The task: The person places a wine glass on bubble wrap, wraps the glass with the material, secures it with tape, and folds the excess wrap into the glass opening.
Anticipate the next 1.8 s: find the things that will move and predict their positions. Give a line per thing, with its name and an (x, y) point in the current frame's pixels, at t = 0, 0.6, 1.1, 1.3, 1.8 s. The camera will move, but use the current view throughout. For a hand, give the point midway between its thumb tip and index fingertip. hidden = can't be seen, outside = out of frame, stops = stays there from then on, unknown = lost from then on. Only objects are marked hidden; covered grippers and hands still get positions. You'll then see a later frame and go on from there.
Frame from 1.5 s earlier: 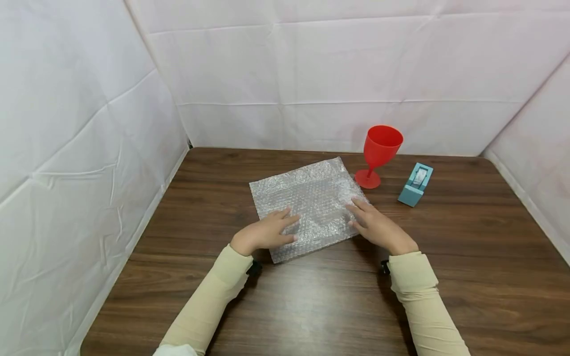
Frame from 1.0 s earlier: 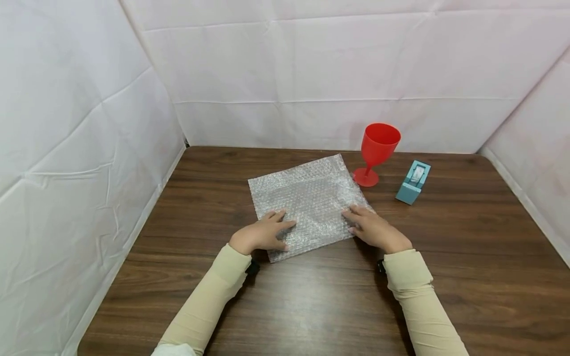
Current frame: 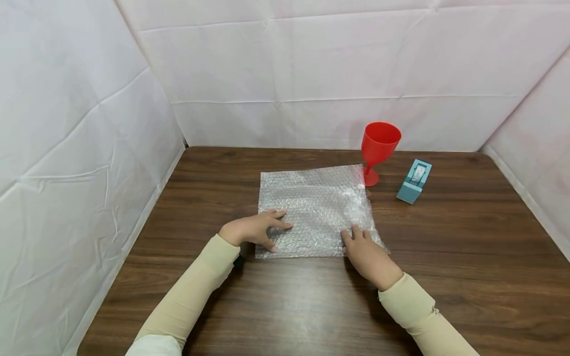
left hand: (286, 236) (285, 236) (290, 231) (301, 207) (343, 145)
right hand: (344, 238) (347, 235) (349, 224) (359, 188) (378, 137)

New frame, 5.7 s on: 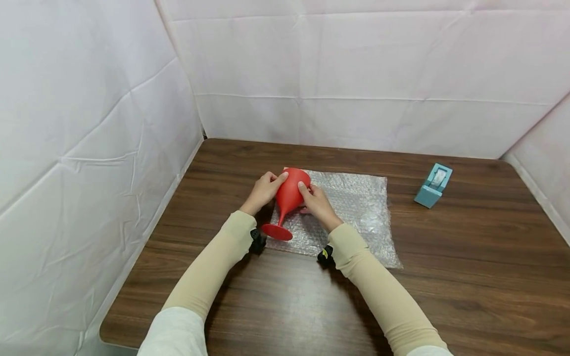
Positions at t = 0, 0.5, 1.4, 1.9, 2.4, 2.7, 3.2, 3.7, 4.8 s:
red plastic wine glass: (289, 198) (291, 198) (297, 200) (301, 201) (308, 202) (311, 202) (320, 203) (322, 203) (325, 202)
left hand: (286, 179) (285, 179) (291, 178) (294, 179) (295, 182) (300, 185) (311, 186) (313, 187) (316, 187)
right hand: (301, 185) (305, 183) (314, 185) (315, 189) (323, 189) (327, 190) (333, 193) (337, 193) (338, 190)

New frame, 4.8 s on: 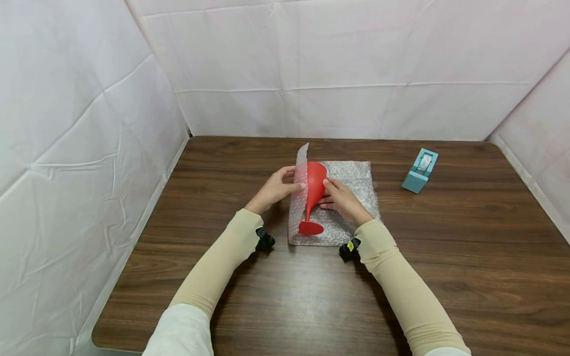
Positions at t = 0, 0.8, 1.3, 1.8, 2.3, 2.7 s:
red plastic wine glass: (313, 192) (317, 191) (319, 192) (321, 192) stops
left hand: (303, 177) (307, 176) (311, 176) (314, 176) (319, 175) (324, 175)
right hand: (325, 179) (330, 180) (330, 179) (334, 180) (336, 183) (337, 184)

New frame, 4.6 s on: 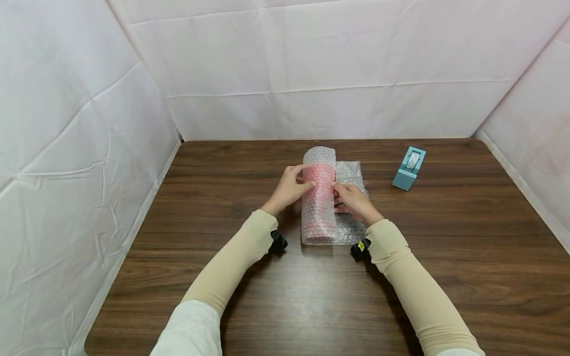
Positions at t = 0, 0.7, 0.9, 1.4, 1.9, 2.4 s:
right hand: (332, 189) (338, 190) (341, 186) (346, 184) stops

